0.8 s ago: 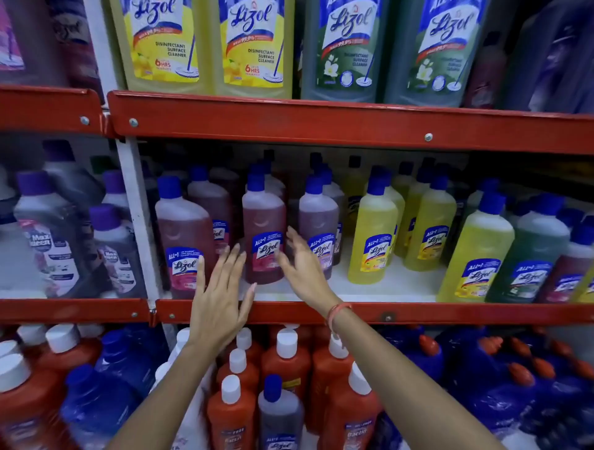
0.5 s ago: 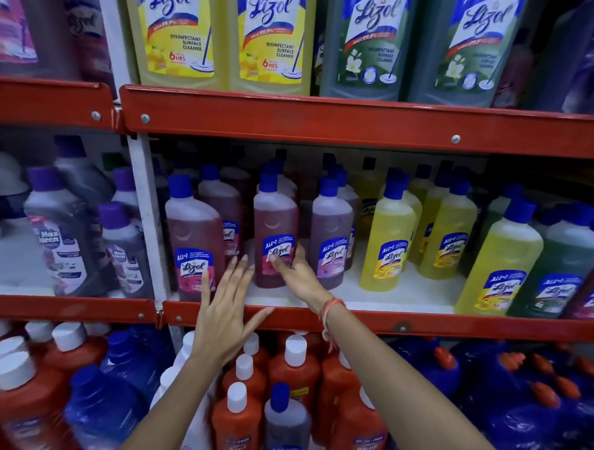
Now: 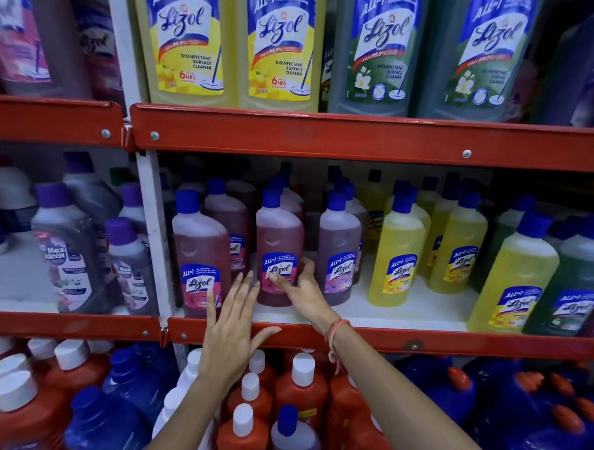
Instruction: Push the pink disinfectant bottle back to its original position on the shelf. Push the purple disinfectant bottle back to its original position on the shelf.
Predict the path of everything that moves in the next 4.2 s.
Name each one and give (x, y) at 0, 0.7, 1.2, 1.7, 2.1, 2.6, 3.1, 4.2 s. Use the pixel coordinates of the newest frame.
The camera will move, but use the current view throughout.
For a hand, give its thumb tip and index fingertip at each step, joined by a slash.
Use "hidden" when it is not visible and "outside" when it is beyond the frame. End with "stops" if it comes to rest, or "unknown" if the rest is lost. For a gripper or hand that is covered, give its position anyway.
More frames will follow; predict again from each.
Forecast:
pink Lizol bottle with blue cap: (278, 251) (286, 265) stops
purple Lizol bottle with blue cap: (338, 251) (338, 251) (338, 251) (337, 252) (339, 256) (350, 269) stops
yellow Lizol bottle with blue cap: (398, 253) (398, 253) (398, 253) (398, 253) (398, 253) (398, 253) (398, 253) (406, 267)
left hand: (277, 323)/(254, 283) (267, 340)/(254, 306) (266, 343)/(253, 308) (267, 343)/(252, 306) (272, 344)/(252, 305) (272, 347)/(252, 309) (272, 347)/(251, 311) (274, 346)/(254, 313)
right hand: (270, 277)/(295, 260) (278, 293)/(300, 275) (288, 298)/(301, 282) (330, 265)/(353, 244) (334, 274)/(347, 260) (347, 295)/(351, 273) (373, 289)/(365, 281) (403, 289)/(399, 287)

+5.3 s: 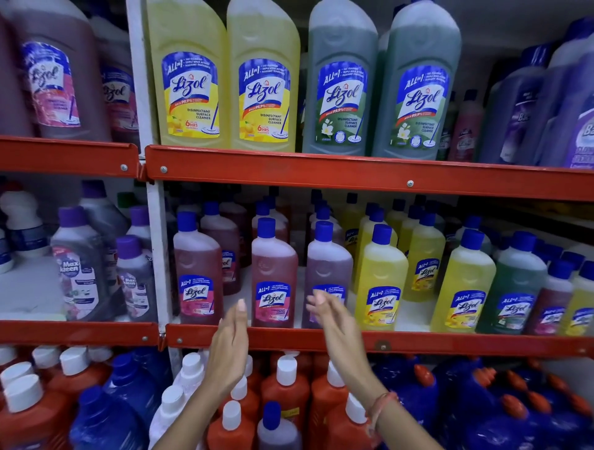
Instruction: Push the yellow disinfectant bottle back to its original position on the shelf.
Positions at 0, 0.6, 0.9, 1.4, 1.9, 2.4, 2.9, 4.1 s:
yellow Lizol bottle with blue cap: (381, 281) (381, 281) (381, 281) (381, 281) (381, 281) (381, 281) (381, 281) (395, 281)
left hand: (242, 302)/(248, 295) (230, 301)/(247, 288) (228, 301)/(244, 288) (259, 308)/(272, 302) (315, 300)/(320, 292) (316, 298)/(321, 288) (313, 300)/(318, 292) (363, 290)/(377, 291)
right hand: (316, 298)/(308, 292) (271, 284)/(281, 288) (265, 286)/(278, 288) (339, 302)/(332, 303) (351, 296)/(347, 293) (354, 294)/(348, 293) (370, 297)/(350, 306) (429, 293)/(415, 285)

